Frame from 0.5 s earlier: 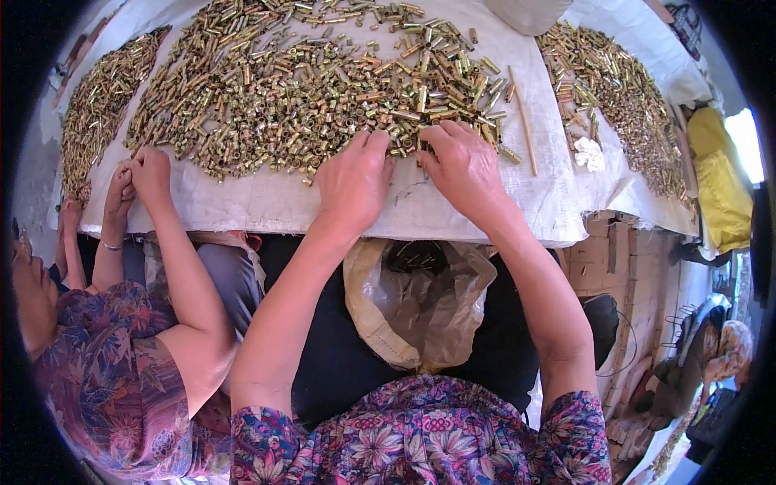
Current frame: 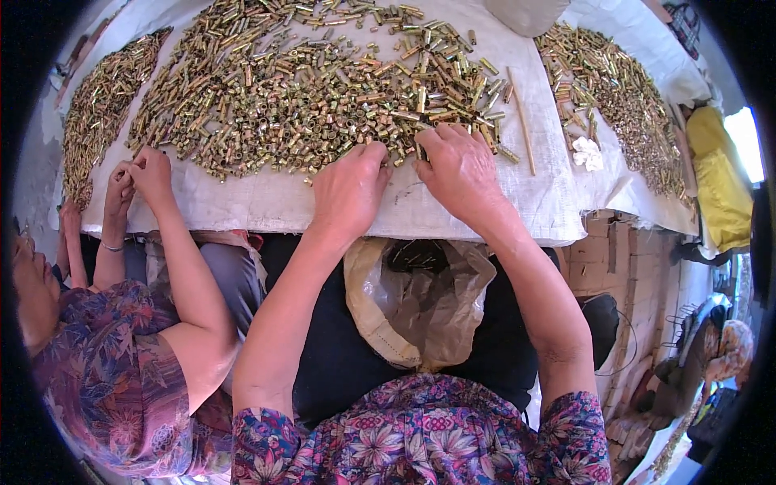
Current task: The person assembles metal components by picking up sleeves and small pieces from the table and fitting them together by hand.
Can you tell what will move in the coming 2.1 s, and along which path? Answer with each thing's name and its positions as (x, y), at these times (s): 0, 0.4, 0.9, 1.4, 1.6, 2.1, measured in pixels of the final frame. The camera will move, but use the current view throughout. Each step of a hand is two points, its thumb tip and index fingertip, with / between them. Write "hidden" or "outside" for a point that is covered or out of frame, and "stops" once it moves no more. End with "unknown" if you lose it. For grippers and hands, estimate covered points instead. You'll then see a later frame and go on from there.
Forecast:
brass-colored metal sleeve: (422, 152) (422, 179) (425, 218) (430, 220) (427, 226) (433, 259)
small metal insert piece: hidden hidden hidden (415, 220) (412, 224) (424, 265)
left hand: (385, 174)/(378, 161) (372, 186)/(371, 178) (403, 213)/(406, 211) (405, 220)/(412, 215) (403, 222)/(410, 217) (416, 266)/(415, 254)
right hand: (426, 162)/(426, 141) (433, 185)/(433, 174) (429, 221)/(424, 205) (449, 217)/(448, 218) (446, 224)/(446, 226) (446, 246)/(446, 248)

